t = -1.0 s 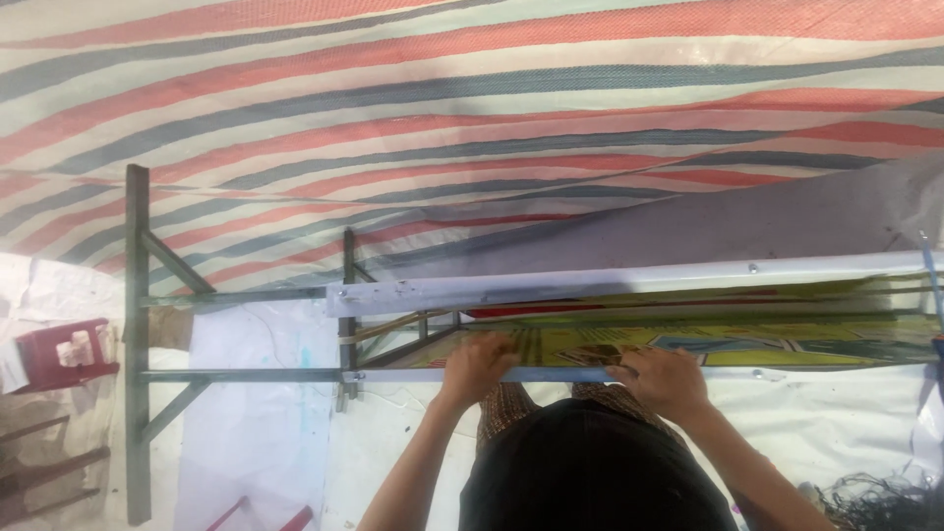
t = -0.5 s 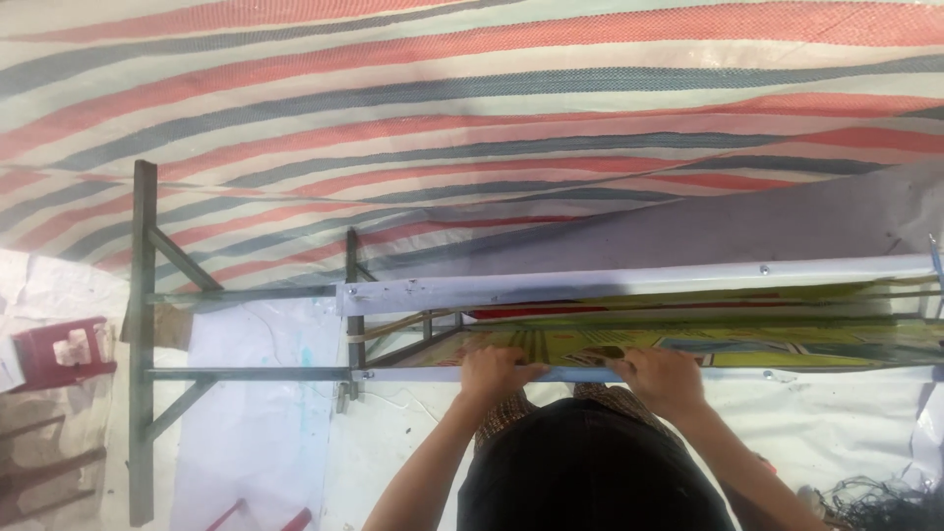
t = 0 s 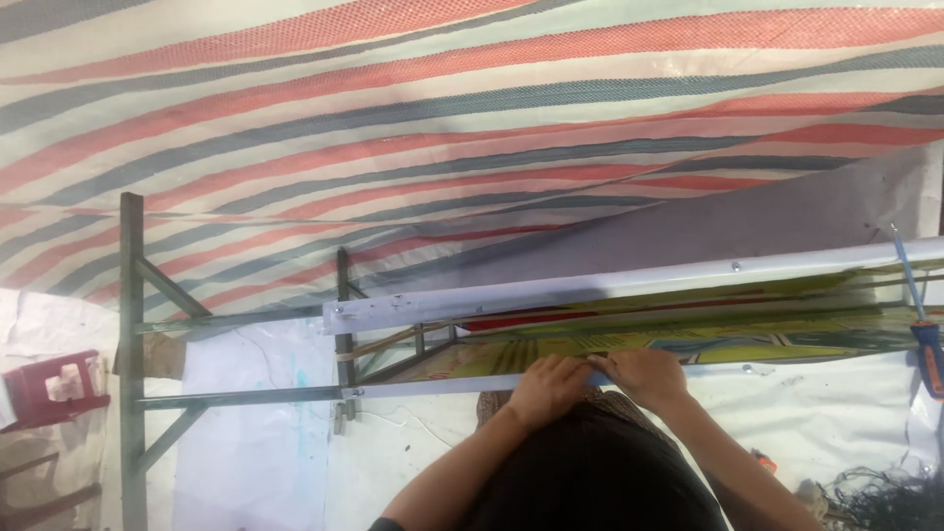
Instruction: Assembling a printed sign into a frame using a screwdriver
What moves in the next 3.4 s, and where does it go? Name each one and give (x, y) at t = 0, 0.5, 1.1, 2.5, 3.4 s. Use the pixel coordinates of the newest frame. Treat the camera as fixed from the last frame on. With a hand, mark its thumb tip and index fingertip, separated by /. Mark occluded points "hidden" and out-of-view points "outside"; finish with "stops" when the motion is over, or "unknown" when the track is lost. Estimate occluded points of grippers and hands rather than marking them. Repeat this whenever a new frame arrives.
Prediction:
yellow-green printed sign: (634, 353) (637, 353) (637, 356) (609, 351) (613, 346)
left hand: (589, 387)/(587, 372) (579, 375)/(574, 377) (581, 390)/(574, 367) (440, 388)/(429, 340) (462, 376)/(447, 382)
right hand: (592, 354)/(620, 379) (598, 350)/(613, 370) (614, 367)/(612, 373) (544, 399)/(549, 373) (478, 389)/(482, 371)

